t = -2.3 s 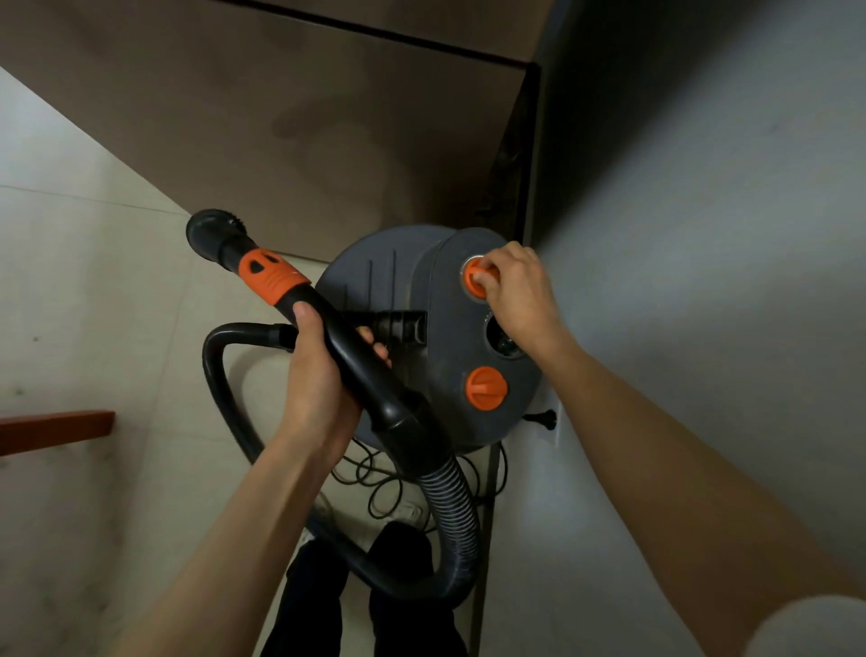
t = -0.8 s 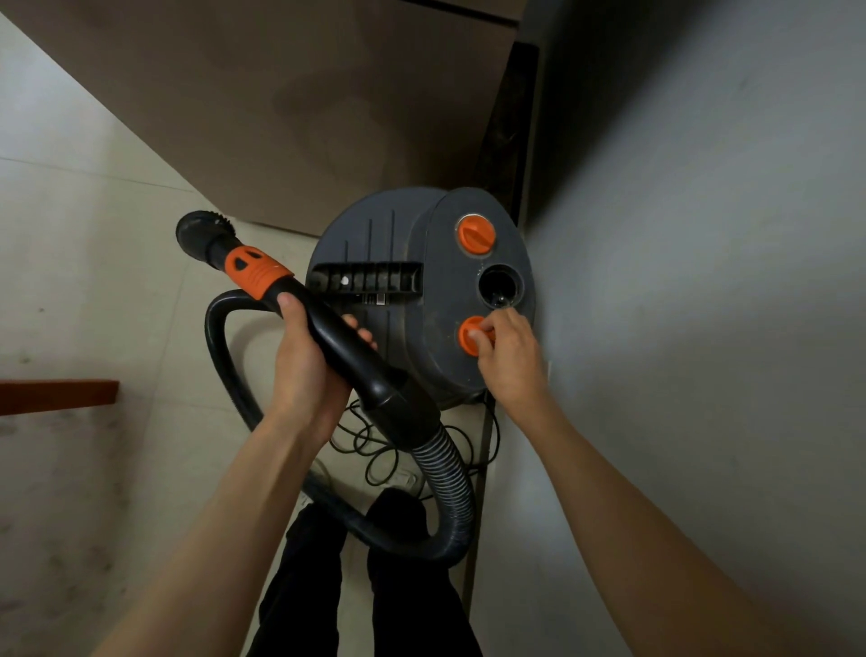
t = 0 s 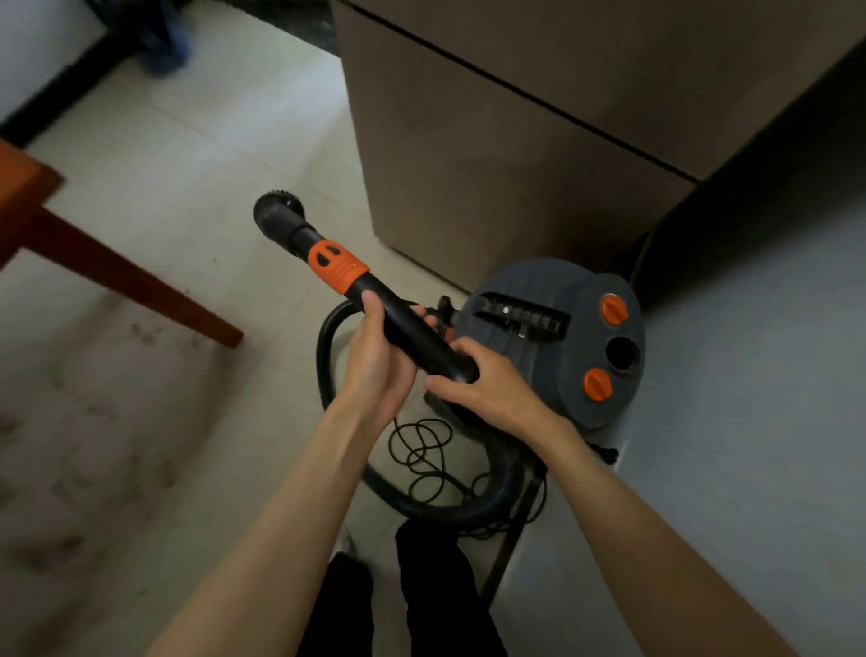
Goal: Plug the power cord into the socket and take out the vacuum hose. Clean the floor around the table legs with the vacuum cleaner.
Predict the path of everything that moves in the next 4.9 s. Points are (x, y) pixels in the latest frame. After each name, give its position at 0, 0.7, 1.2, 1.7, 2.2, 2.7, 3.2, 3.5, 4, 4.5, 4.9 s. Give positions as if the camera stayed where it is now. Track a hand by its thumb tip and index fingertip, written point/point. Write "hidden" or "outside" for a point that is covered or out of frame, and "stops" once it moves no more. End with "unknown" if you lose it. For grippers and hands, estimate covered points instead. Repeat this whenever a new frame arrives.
black vacuum hose wand with orange collar and round brush: (386, 309) (75, 510) (147, 436) (204, 423) (228, 399) (246, 395) (253, 388) (249, 381) (249, 378) (272, 375) (272, 379)
left hand: (370, 293)/(414, 304) (94, 488)/(99, 498) (153, 424)/(174, 430) (197, 419)/(215, 421) (217, 390)/(232, 392) (237, 386)/(250, 388) (245, 382)/(259, 383) (243, 378)/(254, 377) (244, 373)/(254, 374) (266, 370)/(276, 371) (267, 373)/(277, 373)
right hand: (423, 381)/(435, 362) (140, 567)/(168, 530) (161, 463)/(181, 456) (210, 439)/(227, 429) (230, 413)/(248, 408) (246, 411)/(255, 408) (249, 398)/(262, 404) (242, 392)/(254, 399) (243, 388)/(253, 394) (263, 386)/(274, 393) (264, 390)/(273, 397)

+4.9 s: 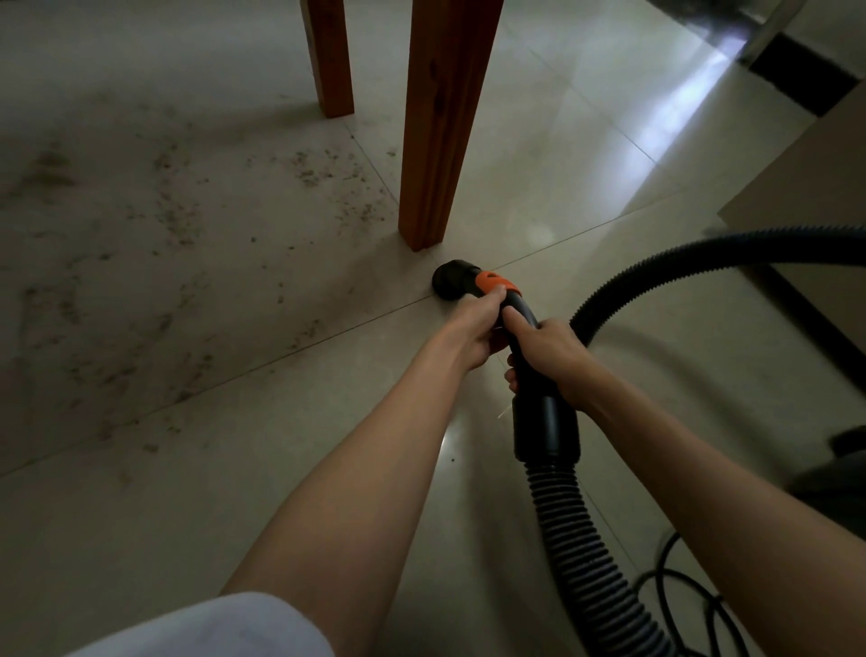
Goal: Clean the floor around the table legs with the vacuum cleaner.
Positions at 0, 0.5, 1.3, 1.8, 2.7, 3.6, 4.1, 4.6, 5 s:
black vacuum hose wand with orange collar and round brush: (514, 303) (483, 318) (430, 299) (421, 280) (444, 339) (471, 516) (573, 596) (512, 373) (377, 389)
left hand: (506, 290)/(507, 307) (470, 290)/(490, 316) (416, 276)/(430, 302) (414, 259)/(421, 285) (422, 307)/(432, 333) (437, 440)/(456, 467) (520, 498)/(544, 531) (489, 319)/(502, 341) (351, 341)/(371, 363)
right hand: (500, 311)/(503, 340) (472, 324)/(476, 359) (417, 305)/(425, 338) (409, 291)/(417, 317) (439, 343)/(458, 378) (464, 517)/(472, 551) (571, 591)/outside (511, 366)/(509, 405) (374, 386)/(380, 423)

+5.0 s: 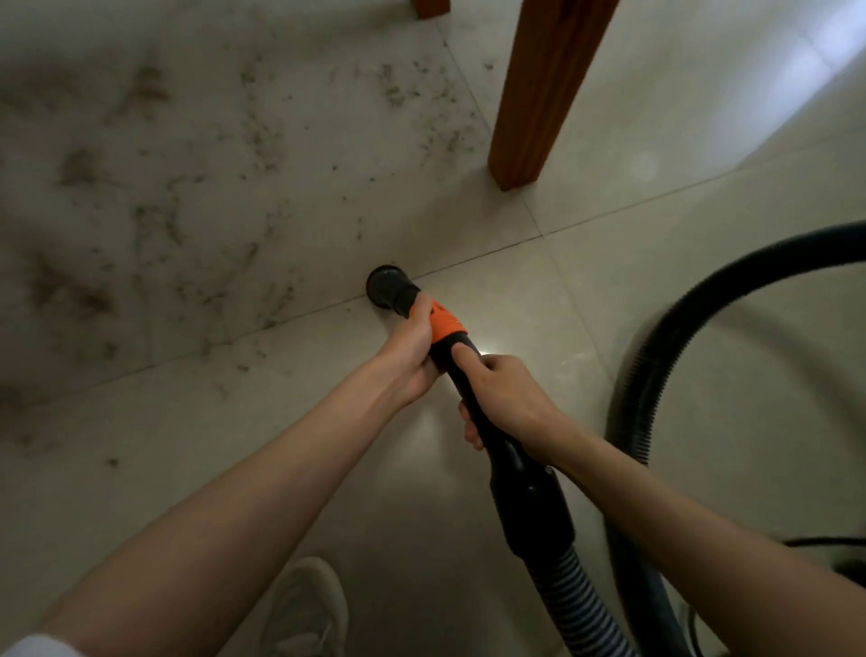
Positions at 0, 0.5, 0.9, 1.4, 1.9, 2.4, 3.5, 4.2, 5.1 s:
black vacuum hose wand with orange collar and round brush: (453, 350) (412, 343) (449, 320) (377, 296) (359, 273) (333, 281) (395, 231) (418, 257) (481, 226)
left hand: (430, 295)/(448, 320) (388, 284)/(407, 310) (433, 263)/(448, 293) (358, 242)/(380, 264) (341, 221)/(370, 245) (306, 230)/(338, 255) (387, 181)/(409, 205) (405, 210)/(413, 232) (475, 182)/(472, 204)
right hand: (452, 349)/(454, 388) (406, 343)/(406, 384) (444, 320)/(439, 354) (369, 295)/(368, 330) (347, 271)/(354, 313) (323, 295)/(337, 335) (379, 239)/(374, 286) (407, 266)/(400, 312) (470, 234)/(455, 276)

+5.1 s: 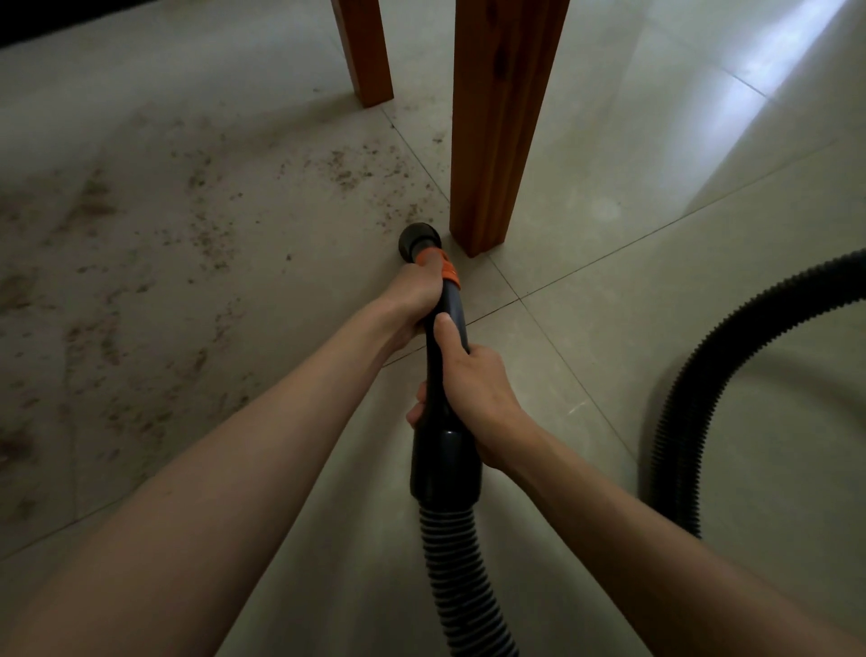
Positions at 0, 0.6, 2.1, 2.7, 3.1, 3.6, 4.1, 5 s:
black vacuum hose wand with orange collar and round brush: (447, 303) (383, 284) (420, 261) (435, 255) (400, 281) (416, 371) (484, 370) (444, 430)
left hand: (433, 255)/(436, 278) (368, 236)/(385, 260) (410, 206)/(418, 232) (428, 202)/(443, 228) (388, 227)/(410, 252) (403, 307)/(420, 337) (483, 305)/(490, 345) (417, 369)/(439, 394)
right hand: (432, 318)/(423, 368) (366, 292)/(366, 347) (406, 264)/(395, 313) (416, 261)/(409, 302) (384, 293)/(383, 339) (402, 397)/(398, 440) (464, 395)/(442, 439) (422, 447)/(429, 468)

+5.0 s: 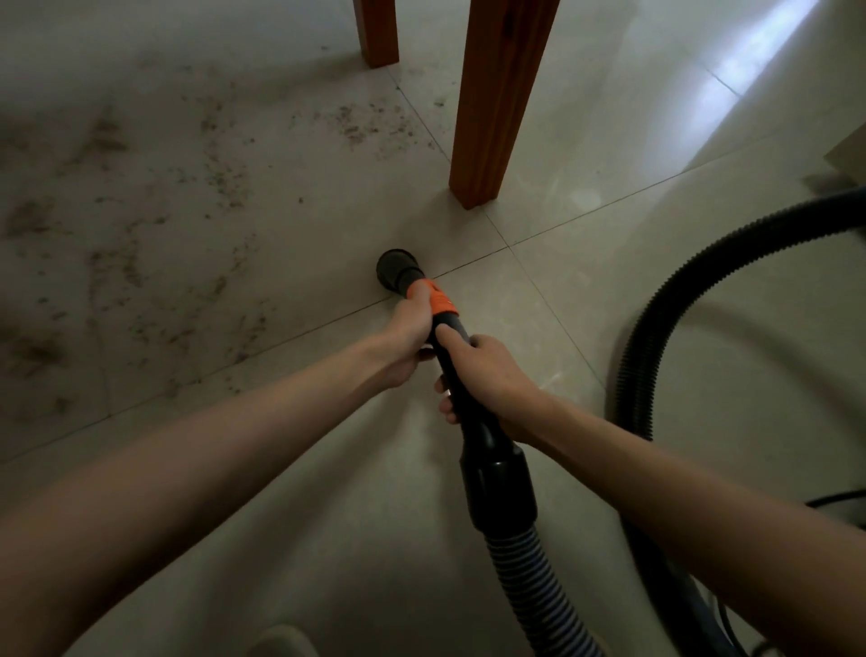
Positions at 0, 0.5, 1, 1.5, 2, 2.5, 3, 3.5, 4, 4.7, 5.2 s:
black vacuum hose wand with orange collar and round brush: (448, 329) (422, 347) (434, 375) (403, 342) (371, 321) (389, 362) (371, 360) (343, 384) (299, 417) (224, 417) (218, 418)
left hand: (426, 284)/(443, 307) (396, 309)/(409, 332) (385, 340)/(408, 360) (360, 311)/(384, 326) (330, 292)/(350, 306) (341, 333)/(365, 344) (328, 336)/(352, 343) (293, 363)/(324, 366) (247, 399)/(287, 397) (169, 405)/(217, 402) (166, 407)/(205, 403)
right hand: (434, 332)/(436, 354) (411, 340)/(415, 381) (410, 376)/(425, 401) (374, 336)/(400, 372) (339, 313)/(369, 349) (353, 357)/(384, 391) (338, 356)/(371, 391) (305, 383)/(342, 414) (249, 420)/(297, 446) (168, 429)/(229, 450) (166, 425)/(221, 445)

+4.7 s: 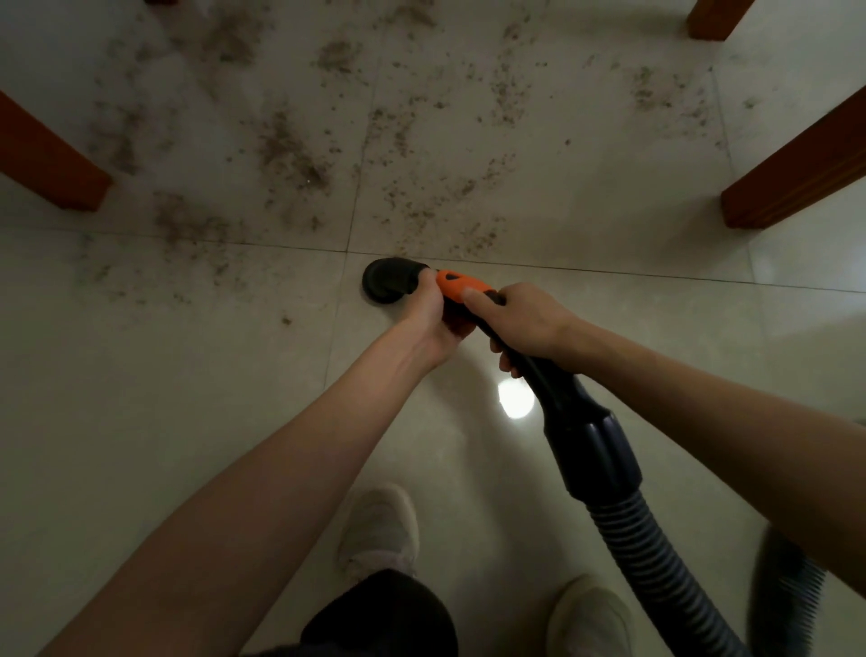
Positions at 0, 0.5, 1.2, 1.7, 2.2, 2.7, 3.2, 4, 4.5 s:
black vacuum hose wand with orange collar and round brush: (482, 303) (478, 301) (488, 297) (557, 314) (604, 315) (611, 274) (599, 268) (575, 256) (556, 257)
left hand: (439, 270)/(465, 287) (433, 270)/(463, 284) (446, 259)/(474, 274) (514, 272)/(528, 290) (562, 266)/(572, 287) (580, 232)/(597, 253) (565, 235)/(581, 255) (552, 228)/(560, 244) (530, 228)/(538, 245)
right hand: (460, 291)/(479, 332) (456, 286)/(477, 325) (465, 281)/(489, 317) (533, 298)/(552, 327) (580, 297)/(594, 328) (600, 254)/(595, 298) (592, 247)/(590, 292) (561, 237)/(564, 280) (543, 238)/(546, 281)

